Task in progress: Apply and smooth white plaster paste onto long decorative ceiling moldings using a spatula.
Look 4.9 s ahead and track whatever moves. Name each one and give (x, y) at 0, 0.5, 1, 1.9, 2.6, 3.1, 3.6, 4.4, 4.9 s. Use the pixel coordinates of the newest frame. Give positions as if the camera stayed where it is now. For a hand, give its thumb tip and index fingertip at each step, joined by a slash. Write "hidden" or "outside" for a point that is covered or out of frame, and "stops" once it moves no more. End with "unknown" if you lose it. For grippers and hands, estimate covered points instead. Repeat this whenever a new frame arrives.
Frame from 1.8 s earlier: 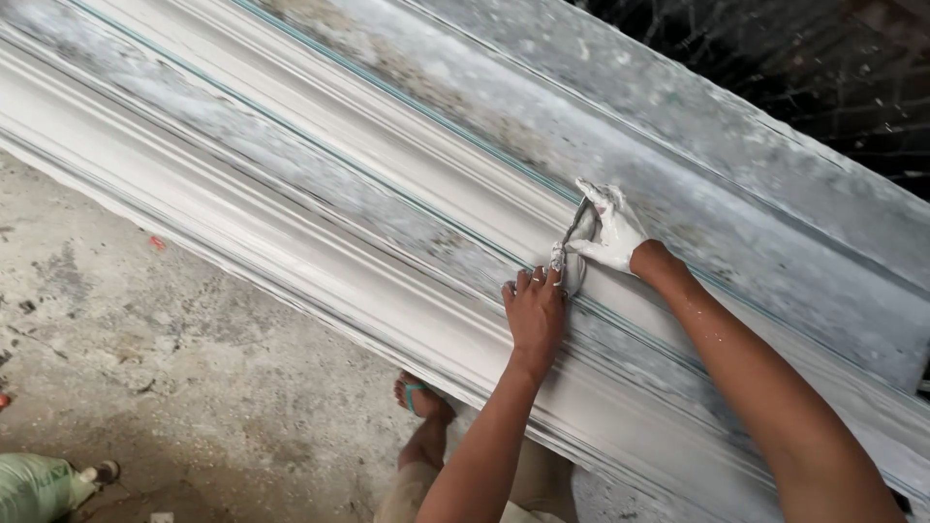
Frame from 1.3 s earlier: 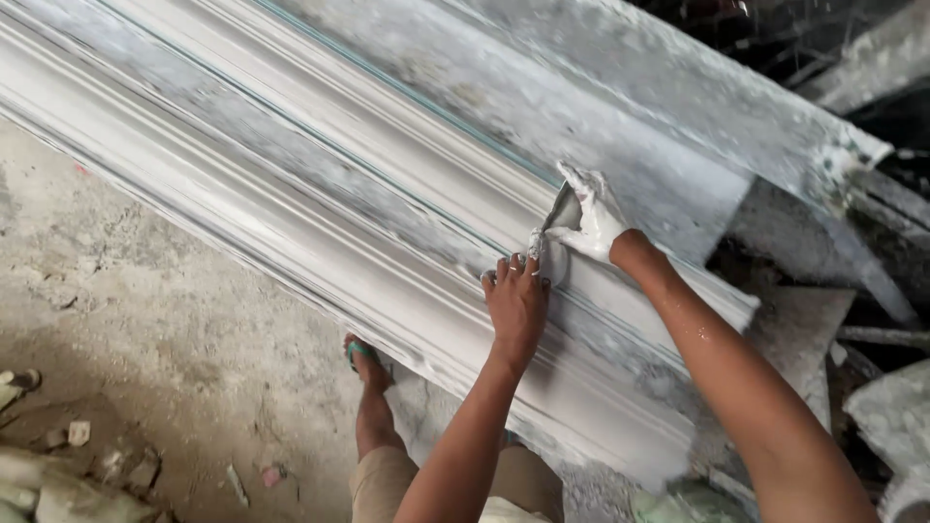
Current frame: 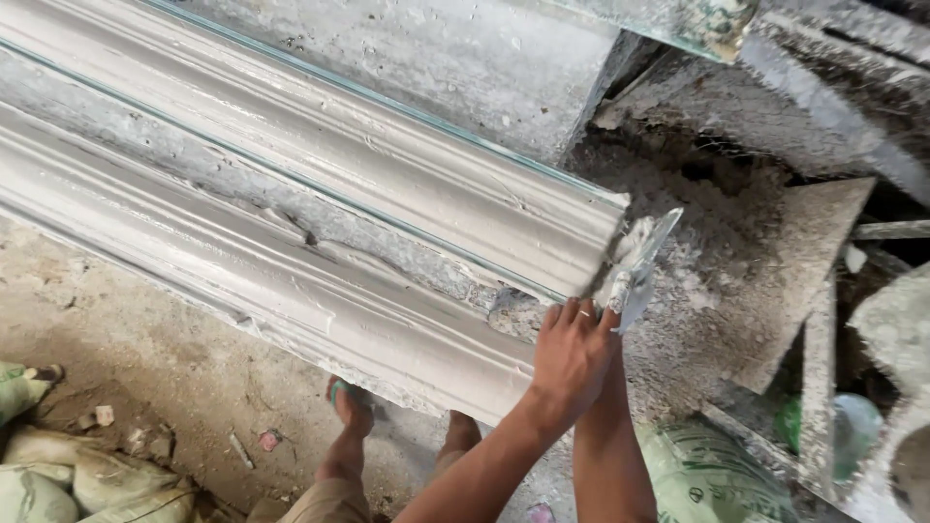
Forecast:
grey metal profile scraper: (642, 264) (621, 168) (245, 169) outside outside outside outside outside outside
left hand: (609, 337)/(609, 311) (587, 265)/(601, 236) (283, 230)/(289, 214) outside outside outside outside outside outside
right hand: (662, 271)/(673, 243) (737, 225)/(723, 213) (493, 165)/(485, 161) outside outside outside outside outside outside

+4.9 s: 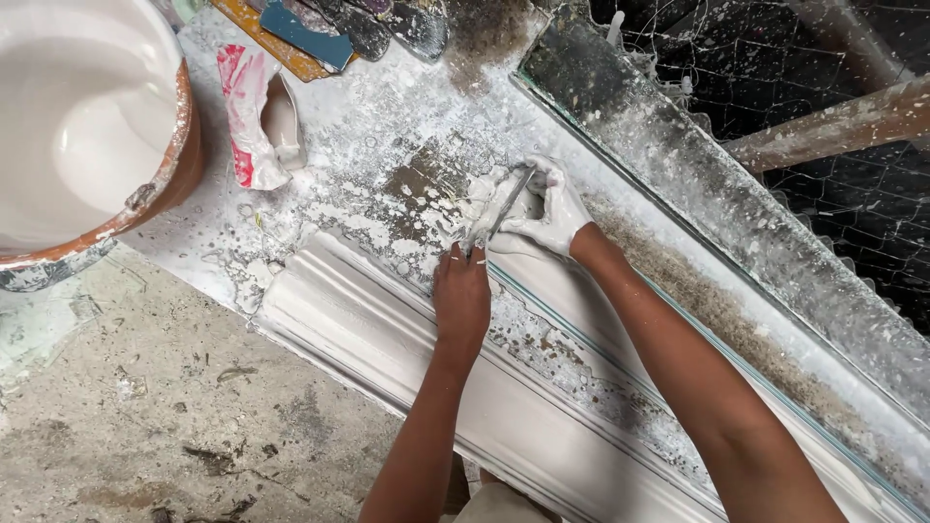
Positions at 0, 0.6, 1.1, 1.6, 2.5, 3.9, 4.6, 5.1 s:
grey metal profile scraper: (501, 206) (530, 232) (606, 302) (737, 405) outside outside outside outside
left hand: (477, 273)/(475, 243) (511, 295)/(506, 270) (580, 367)/(577, 342) (710, 467)/(705, 446) outside outside outside outside
right hand: (500, 229)/(525, 159) (525, 253)/(539, 180) (599, 326)/(623, 252) (730, 432)/(753, 356) outside outside outside outside

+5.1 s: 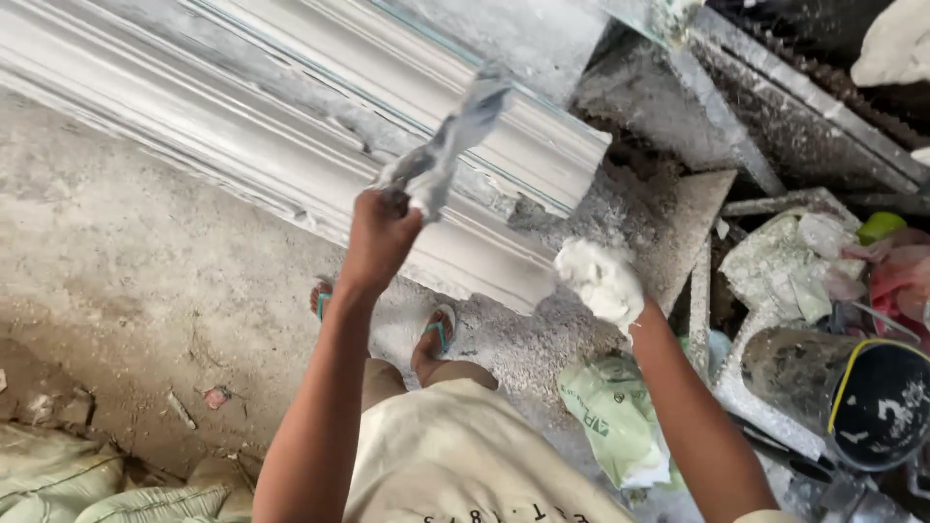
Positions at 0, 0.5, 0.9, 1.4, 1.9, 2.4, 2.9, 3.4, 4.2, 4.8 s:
grey metal profile scraper: (453, 138) (192, 179) (132, 224) outside outside outside outside outside outside outside
left hand: (428, 209)/(424, 204) (228, 240)/(226, 229) (178, 274)/(170, 257) (14, 263)/(13, 238) outside outside outside outside outside outside
right hand: (590, 245)/(571, 256) (476, 217)/(463, 226) (400, 188)/(400, 190) (155, 126)/(175, 142) outside outside outside outside outside outside

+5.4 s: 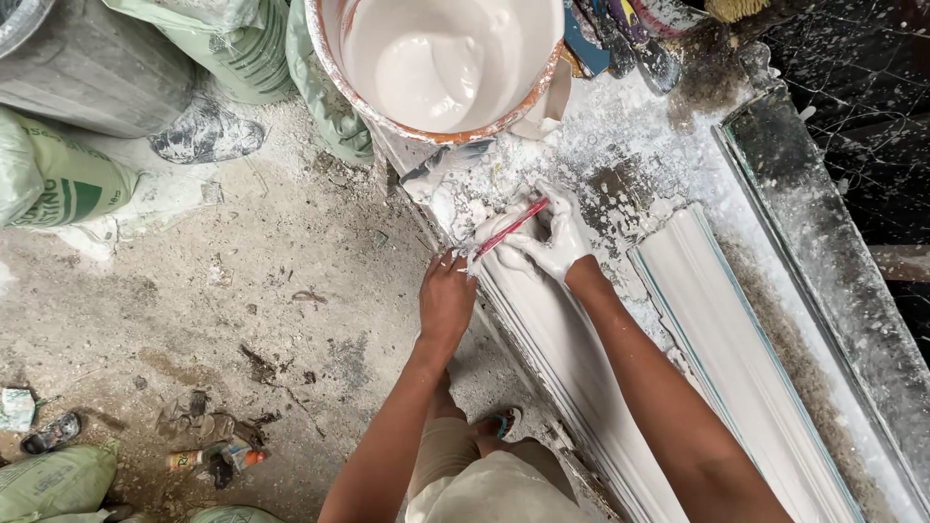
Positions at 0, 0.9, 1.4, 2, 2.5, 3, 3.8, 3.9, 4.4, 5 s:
red plastic profile scraper: (509, 230) (512, 219) (516, 224) (570, 312) (645, 446) outside outside outside outside outside
left hand: (470, 276)/(463, 254) (472, 276)/(465, 253) (480, 287)/(473, 261) (521, 366)/(522, 338) (587, 472)/(587, 448) outside outside outside outside outside
right hand: (507, 243)/(545, 180) (506, 238)/(557, 164) (507, 245)/(549, 183) (549, 328)/(597, 262) (621, 454)/(663, 384) outside/(742, 509) outside outside outside outside

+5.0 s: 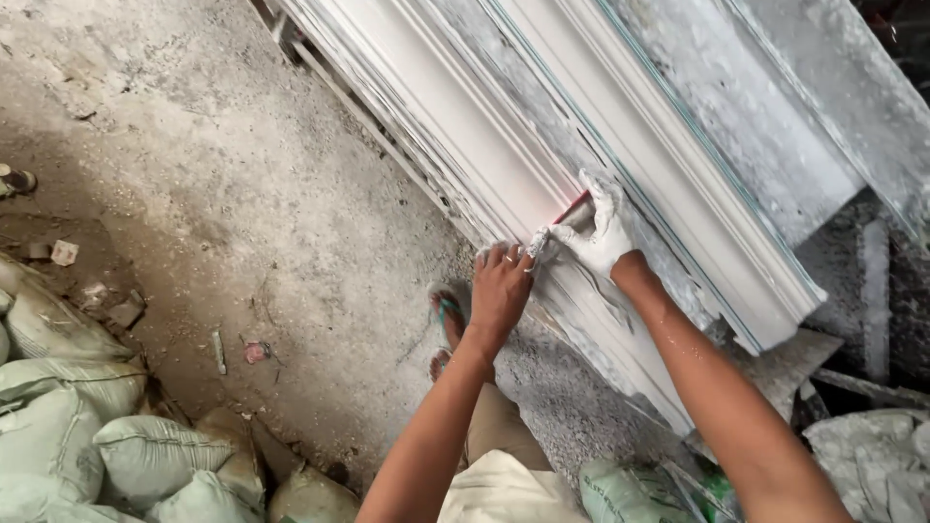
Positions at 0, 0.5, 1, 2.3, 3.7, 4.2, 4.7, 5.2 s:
red plastic profile scraper: (565, 214) (631, 307) (691, 405) (869, 518) (481, 149) (474, 140) (527, 208) (578, 280)
left hand: (528, 276)/(530, 252) (591, 370)/(595, 349) (637, 457)/(642, 436) outside (448, 208)/(446, 185) (446, 196)/(439, 175) (491, 270)/(488, 250) (537, 339)/(537, 318)
right hand: (551, 230)/(588, 170) (616, 326)/(657, 269) (672, 427)/(726, 363) (870, 514)/(855, 498) (474, 167)/(496, 102) (463, 153)/(501, 97) (507, 228)/(546, 168) (562, 301)/(597, 239)

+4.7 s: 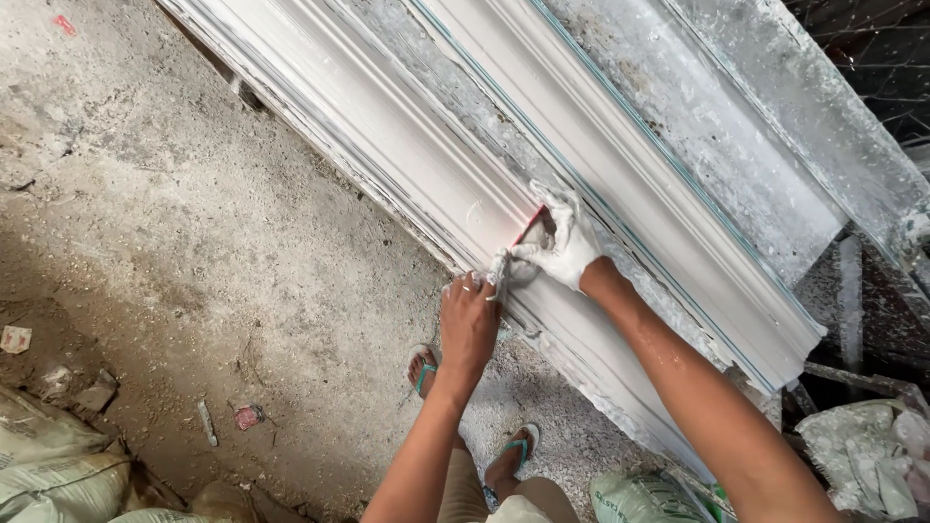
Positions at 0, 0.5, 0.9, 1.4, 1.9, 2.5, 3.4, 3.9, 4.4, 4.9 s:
red plastic profile scraper: (525, 231) (588, 300) (636, 346) (745, 447) (804, 507) outside outside outside outside outside
left hand: (493, 301)/(488, 280) (552, 367)/(550, 345) (599, 410)/(599, 388) (703, 505)/(706, 486) outside outside outside outside outside outside
right hand: (507, 256)/(539, 187) (574, 325)/(602, 255) (621, 371)/(647, 302) (738, 471)/(761, 403) outside/(838, 460) outside outside outside (879, 505)/(870, 490) outside

